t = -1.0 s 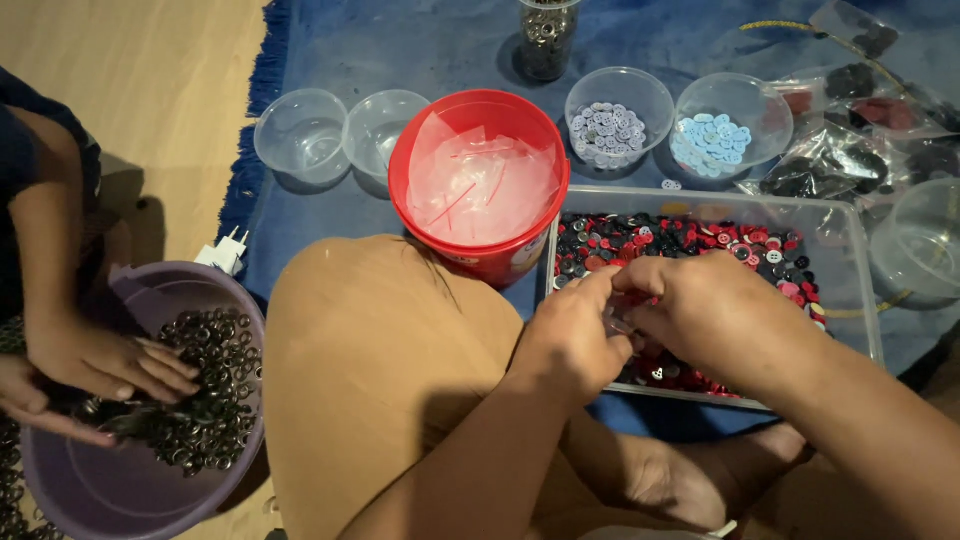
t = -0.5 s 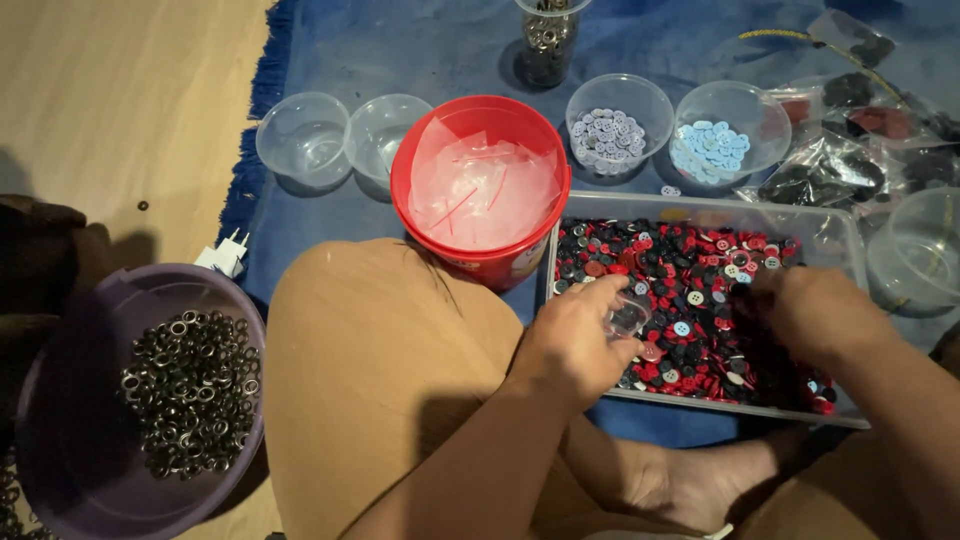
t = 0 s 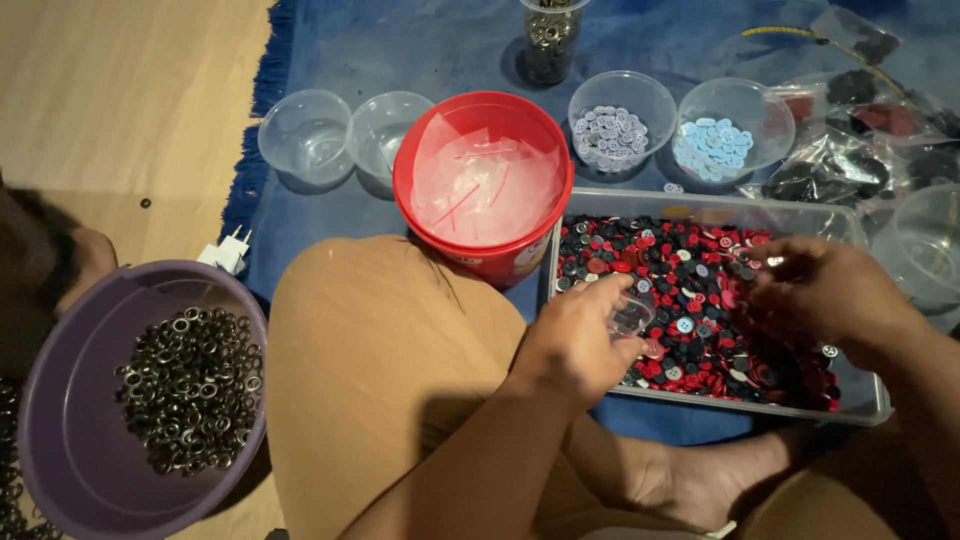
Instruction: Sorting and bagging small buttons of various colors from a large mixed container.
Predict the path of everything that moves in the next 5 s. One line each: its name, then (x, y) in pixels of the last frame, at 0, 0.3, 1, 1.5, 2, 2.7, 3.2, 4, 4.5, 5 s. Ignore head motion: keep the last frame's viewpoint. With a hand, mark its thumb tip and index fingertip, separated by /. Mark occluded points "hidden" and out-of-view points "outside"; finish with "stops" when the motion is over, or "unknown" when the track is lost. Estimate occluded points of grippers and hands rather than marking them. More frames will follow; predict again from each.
small clear plastic cup: (630, 314) (631, 313) (633, 318) (634, 321) (632, 319) (629, 322) (629, 323) (631, 322) (632, 321) (631, 334)
left hand: (640, 348)/(627, 279) (647, 352)/(628, 284) (635, 354)/(631, 283) (633, 356)/(634, 286) (643, 352)/(631, 287) (634, 354)/(624, 288) (635, 354)/(628, 291) (637, 354)/(627, 288) (636, 354)/(631, 286) (631, 356)/(639, 297)
right hand: (761, 289)/(751, 261) (768, 288)/(770, 279) (678, 306)/(658, 304) (675, 300)/(659, 304) (728, 256)/(724, 237) (739, 287)/(751, 279) (757, 306)/(751, 318) (781, 313)/(764, 299) (759, 329)/(773, 343) (653, 336)/(634, 318)

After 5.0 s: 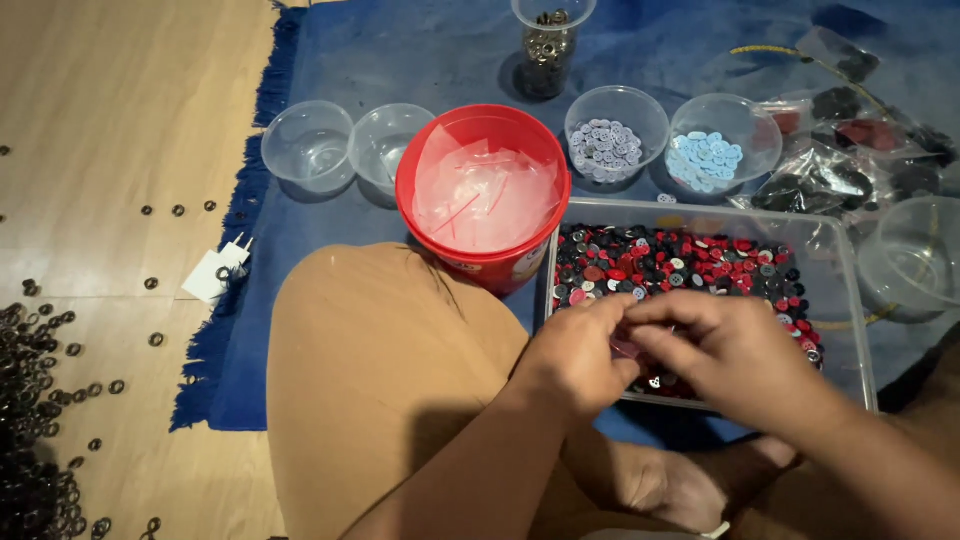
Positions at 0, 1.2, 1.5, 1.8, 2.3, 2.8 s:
pink button: hidden hidden hidden (702, 324) (665, 324) hidden
right hand: (648, 343)/(628, 325) (784, 299)/(762, 286) (804, 349)/(792, 337) (717, 343)/(711, 330) (685, 327)/(669, 332) (721, 369)/(721, 305)

